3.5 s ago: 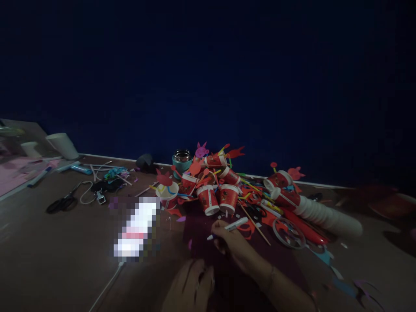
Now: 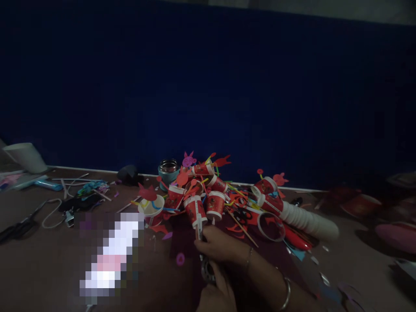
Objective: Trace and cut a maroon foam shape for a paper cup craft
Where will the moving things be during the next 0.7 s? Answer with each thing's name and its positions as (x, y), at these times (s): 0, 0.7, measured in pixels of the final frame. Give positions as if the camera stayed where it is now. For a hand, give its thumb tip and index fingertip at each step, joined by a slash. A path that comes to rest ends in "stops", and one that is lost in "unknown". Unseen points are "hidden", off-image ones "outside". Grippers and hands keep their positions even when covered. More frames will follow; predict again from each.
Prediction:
white marker pen: (200, 240) (223, 237)
right hand: (198, 244)/(202, 250) (214, 239)/(218, 245)

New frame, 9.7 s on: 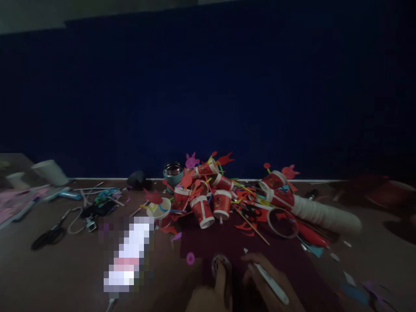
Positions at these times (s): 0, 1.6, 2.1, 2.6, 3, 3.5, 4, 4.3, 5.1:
white marker pen: (267, 278) hidden outside outside outside outside (255, 272) (256, 261) (268, 276)
left hand: (217, 287)/(220, 261) (234, 268)/(227, 259) unknown

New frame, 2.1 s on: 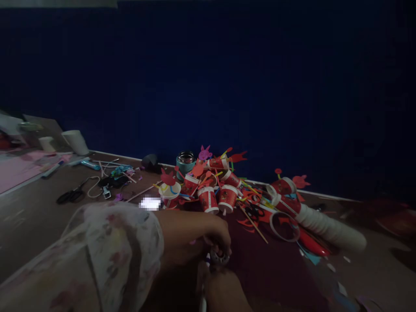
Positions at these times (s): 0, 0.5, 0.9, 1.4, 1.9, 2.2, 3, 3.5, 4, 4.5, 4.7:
white marker pen: (204, 290) (203, 290) (213, 298) (245, 297) (254, 262) (255, 253) (266, 268) (217, 286) (210, 286) (225, 291) (246, 281)
right hand: (211, 282)/(203, 273) (209, 284)/(203, 280) (216, 293)/(209, 288) (229, 297)/(231, 304) (238, 262)/(248, 276) (239, 252)/(248, 268) (252, 257)/(251, 266) (218, 268)/(209, 271) (214, 266)/(206, 267) (219, 274)/(217, 281) (234, 272)/(230, 275)

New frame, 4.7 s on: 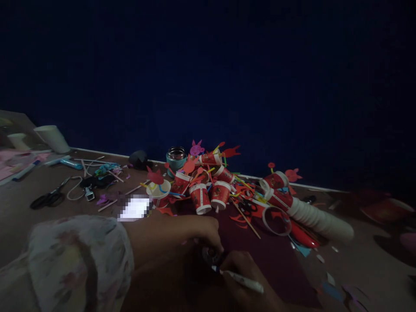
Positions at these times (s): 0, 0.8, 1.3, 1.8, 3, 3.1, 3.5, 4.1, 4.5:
white marker pen: (239, 278) (246, 243) (260, 231) (261, 230) (260, 231) (260, 231) (266, 226) (260, 267) (256, 266)
small clear tape roll: (211, 254) (212, 254) (216, 253) (225, 256) (235, 263) (236, 263) (237, 264) (234, 264) (233, 264)
left hand: (219, 257)/(211, 251) (216, 255)/(212, 250) (221, 256)/(211, 254) (228, 272)/(227, 245) unknown
right hand: (227, 270)/(223, 274) (234, 247)/(234, 249) (252, 230)/(255, 233) (255, 228)/(257, 231) (254, 229)/(256, 231) (254, 230)/(253, 228) (261, 226)/(262, 226) (247, 260)/(249, 268) (244, 259)/(245, 267)

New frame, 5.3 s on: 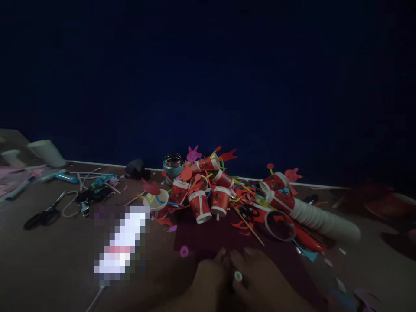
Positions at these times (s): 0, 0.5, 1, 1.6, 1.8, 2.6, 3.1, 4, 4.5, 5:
white marker pen: (238, 276) (260, 278) (275, 251) (282, 253) (284, 252) (283, 286) (270, 264) (279, 269) (301, 257) (300, 256)
small clear tape roll: (235, 276) (234, 276) (239, 275) (255, 281) (256, 280) (253, 279) (251, 279) (253, 276) (254, 256) (234, 238)
left hand: (233, 278)/(235, 262) (245, 290)/(237, 271) (240, 291)/(238, 263) (264, 303)/(255, 270) (262, 301)/(253, 268) (260, 293)/(253, 268) (247, 286)/(243, 260) (261, 296)/(250, 263) (257, 256)/(251, 254) (239, 243)/(231, 229)
right hand: (239, 275)/(229, 268) (246, 274)/(246, 283) (270, 243)/(275, 256) (277, 246)/(279, 251) (279, 245)/(281, 250) (266, 274)/(268, 285) (264, 269)/(266, 275) (267, 266)/(271, 275) (295, 248)/(300, 255) (295, 248)/(300, 254)

